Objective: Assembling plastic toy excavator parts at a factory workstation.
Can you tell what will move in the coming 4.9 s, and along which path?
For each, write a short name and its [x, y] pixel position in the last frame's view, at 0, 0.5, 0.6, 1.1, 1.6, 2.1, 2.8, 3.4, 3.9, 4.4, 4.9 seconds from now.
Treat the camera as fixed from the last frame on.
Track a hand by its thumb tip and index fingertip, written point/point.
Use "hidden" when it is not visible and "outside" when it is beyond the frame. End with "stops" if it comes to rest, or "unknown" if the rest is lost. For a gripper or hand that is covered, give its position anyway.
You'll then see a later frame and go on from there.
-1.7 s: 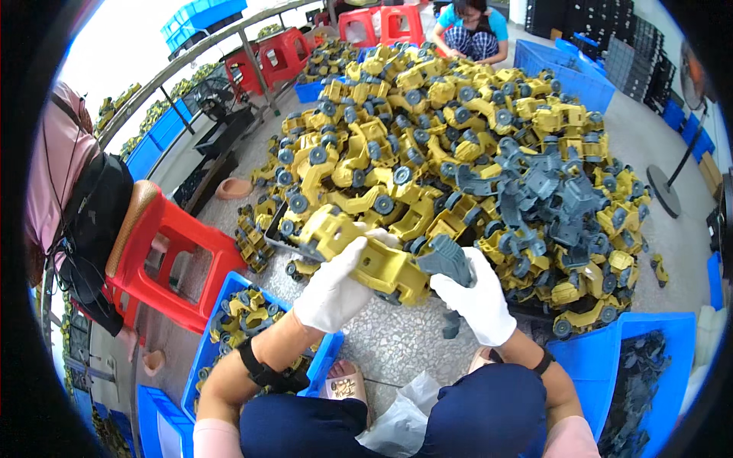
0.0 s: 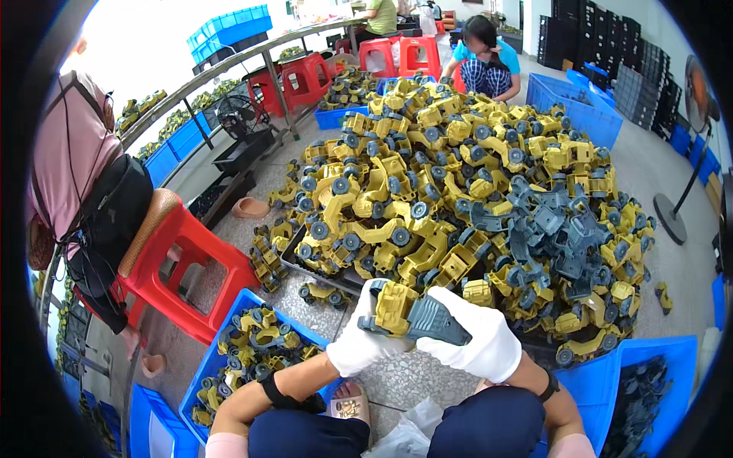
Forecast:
yellow wheeled toy chassis: [393, 311] [398, 315] [406, 315] [403, 315] [395, 297] [217, 381] outside hidden hidden hidden hidden
gray plastic toy body cover: [436, 322] [436, 330] [441, 328] [429, 316] [410, 282] [227, 377] [244, 454] hidden hidden hidden hidden
gray plastic toy body cover: [461, 350] [461, 350] [461, 350] [461, 350] [461, 350] [461, 350] [461, 350] [461, 350] [514, 361] [499, 343] [483, 317]
left hand: [417, 342]/[398, 289] [412, 336]/[405, 297] [415, 337]/[411, 300] [431, 350]/[438, 310] [404, 281]/[415, 275] [215, 365]/[217, 361] outside [255, 386]/[250, 377] [368, 331]/[370, 321] [454, 266]/[444, 241] [446, 276]/[434, 252]
right hand: [423, 344]/[438, 288] [422, 354]/[433, 294] [423, 353]/[434, 294] [421, 330]/[429, 280] [413, 270]/[403, 242] [411, 390]/[405, 374] [423, 403]/[414, 398] [520, 360]/[520, 359] [507, 378]/[516, 362] [496, 371]/[497, 358] [489, 349]/[483, 342]

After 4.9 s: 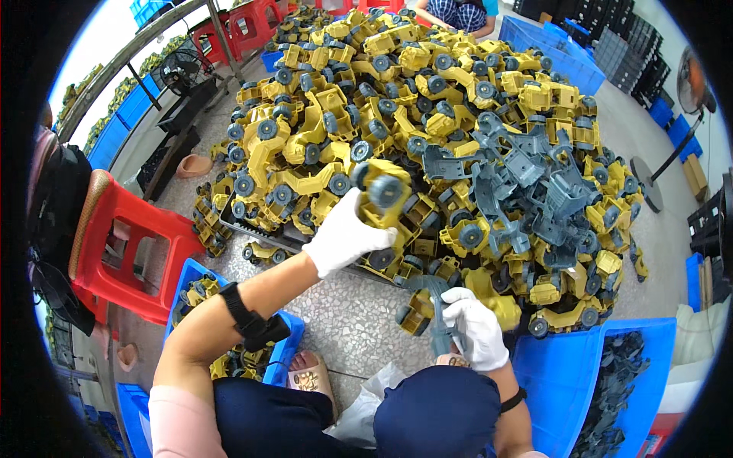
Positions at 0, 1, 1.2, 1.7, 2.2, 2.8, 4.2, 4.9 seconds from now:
yellow wheeled toy chassis: [381, 215] [361, 317] [358, 299] [336, 307] [344, 305] [350, 317] [350, 305] [362, 316]
gray plastic toy body cover: [438, 311] [404, 298] [400, 283] [385, 301] [386, 301] [377, 310] [387, 318] [395, 332]
left hand: [393, 234]/[379, 202] [346, 332]/[363, 318] [333, 293]/[328, 251] [353, 316]/[360, 260] [348, 311]/[350, 257] [355, 304]/[353, 268] [367, 341]/[360, 277] [371, 341]/[364, 291]
right hand: [450, 322]/[443, 312] [384, 284]/[370, 293] [372, 282]/[358, 260] [368, 322]/[369, 258] [403, 307]/[382, 256] [390, 332]/[379, 268] [382, 344]/[380, 302] [391, 353]/[384, 311]

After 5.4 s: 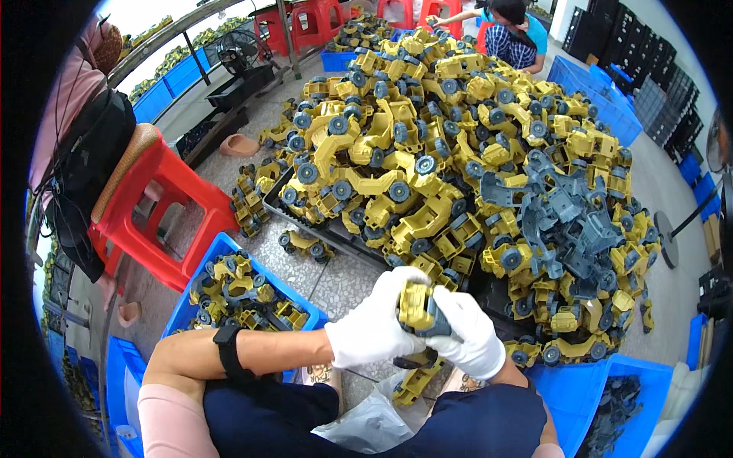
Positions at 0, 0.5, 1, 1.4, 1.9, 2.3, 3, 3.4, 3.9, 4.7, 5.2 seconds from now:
yellow wheeled toy chassis: [416, 315] [414, 309] [213, 302] [181, 389] hidden hidden hidden hidden hidden hidden hidden
gray plastic toy body cover: [436, 322] [433, 298] [225, 291] [186, 380] hidden hidden hidden hidden hidden hidden hidden
yellow wheeled toy chassis: [306, 244] [306, 244] [306, 244] [306, 244] [306, 244] [299, 250] [343, 291] [376, 325] [393, 324] [410, 298] [412, 300]
gray plastic toy body cover: hidden hidden hidden hidden hidden hidden hidden hidden hidden [481, 252] [460, 273]
left hand: [423, 341]/[423, 282] [418, 305]/[412, 253] [209, 297]/[211, 265] [180, 376]/[178, 368] [238, 257]/[240, 245] [302, 260]/[300, 255] [345, 294]/[350, 296] [375, 311]/[381, 307] [376, 320]/[407, 305] [420, 331]/[443, 271] [433, 342]/[440, 262]
right hand: [424, 341]/[435, 291] [434, 284]/[435, 250] [397, 365]/[393, 350] [394, 368]/[387, 361] [379, 384]/[371, 383] [443, 350]/[439, 342] [472, 370]/[471, 370] [509, 391]/[512, 385] [542, 306]/[554, 289] [509, 277]/[500, 274] [474, 288]/[467, 259]

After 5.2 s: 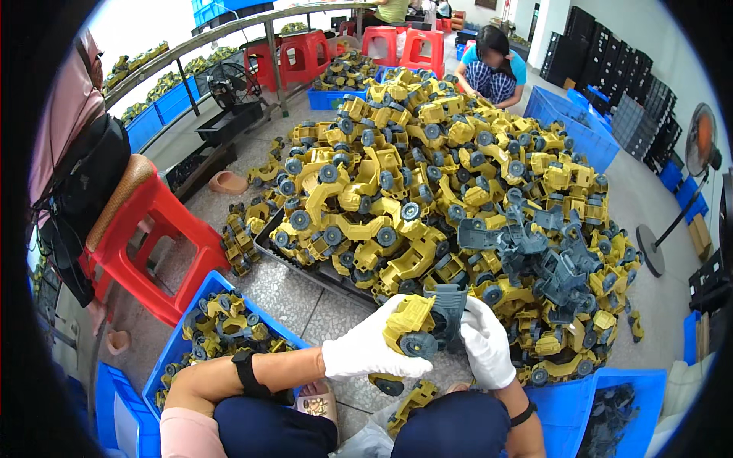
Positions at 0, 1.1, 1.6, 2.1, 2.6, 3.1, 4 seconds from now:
yellow wheeled toy chassis: [405, 338] [406, 341] [406, 319] [409, 314] [412, 312] [415, 314] [418, 316]
gray plastic toy body cover: [448, 311] [444, 335] [445, 330] [449, 326] [451, 330] [463, 332] [456, 337]
left hand: [426, 374]/[429, 302] [416, 352]/[431, 317] [427, 338]/[425, 300] [418, 337]/[402, 288] [423, 332]/[409, 278] [431, 334]/[411, 279] [431, 330]/[416, 286]
right hand: [461, 324]/[453, 298] [437, 347]/[438, 321] [430, 347]/[441, 318] [435, 339]/[447, 318] [435, 347]/[446, 322] [447, 348]/[460, 323] [437, 357]/[452, 328]

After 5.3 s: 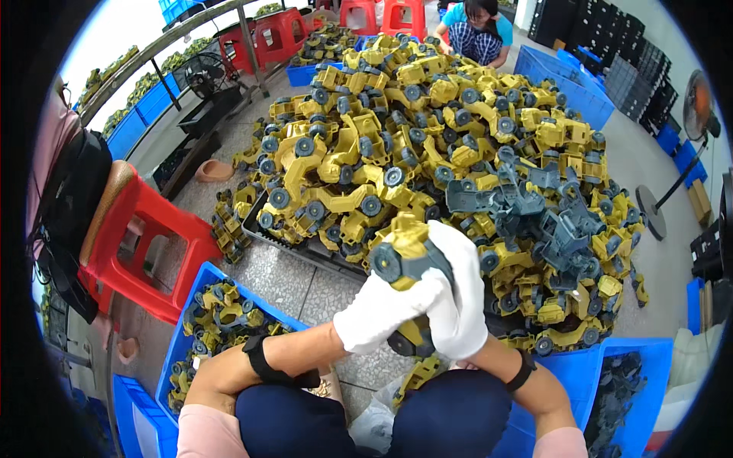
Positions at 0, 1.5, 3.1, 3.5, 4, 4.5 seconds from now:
yellow wheeled toy chassis: [418, 380] [418, 380] [375, 277] [422, 299] [432, 300] [422, 293]
gray plastic toy body cover: hidden hidden [565, 244] [577, 224] [496, 323] [468, 319]
left hand: [436, 287]/[434, 259] [161, 381]/[151, 382] [371, 305]/[391, 271] [412, 318]/[429, 273] [438, 326]/[443, 274] [431, 302]/[437, 284]
right hand: [427, 280]/[437, 235] [421, 363]/[416, 355] [525, 298]/[534, 285] [558, 250]/[568, 246] [493, 329]/[494, 314] [446, 345]/[465, 312]

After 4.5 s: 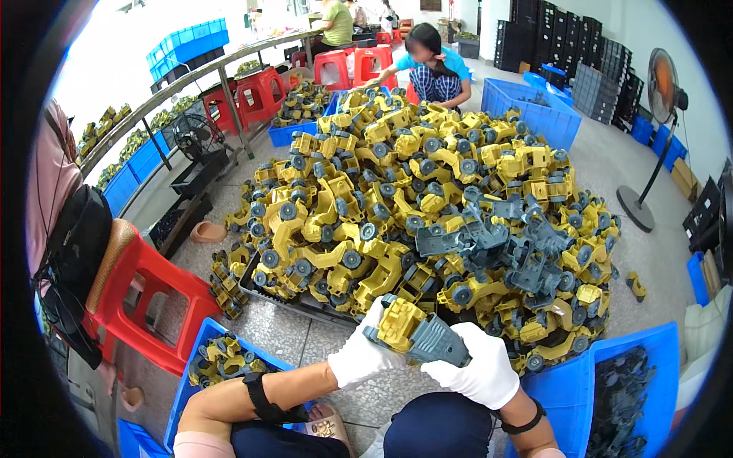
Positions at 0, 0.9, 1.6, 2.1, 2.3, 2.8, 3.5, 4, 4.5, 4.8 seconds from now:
yellow wheeled toy chassis: [399, 325] [407, 329] [407, 318] [234, 321] [149, 383] hidden hidden hidden hidden hidden
gray plastic toy body cover: [439, 342] [441, 351] [429, 308] [273, 299] [159, 374] hidden hidden hidden hidden hidden
yellow wheeled toy chassis: [278, 234] [278, 234] [278, 234] [278, 234] [278, 234] [280, 231] [281, 227] [283, 238] [345, 331] [350, 328]
left hand: [410, 334]/[416, 318] [407, 324]/[415, 316] [428, 359]/[439, 327] [270, 332]/[277, 312] [172, 392]/[169, 377] [190, 445]/[185, 449] [303, 238]/[272, 206] [284, 250]/[278, 228] [344, 328]/[370, 320] [349, 324]/[369, 319]
right hand: [424, 367]/[441, 338] [431, 381]/[443, 344] [431, 317]/[435, 270] [419, 326]/[404, 304] [389, 408]/[380, 397] [379, 412]/[373, 409] [383, 390]/[375, 386] [383, 379]/[377, 376] [537, 264]/[533, 245] [506, 255]/[502, 235]

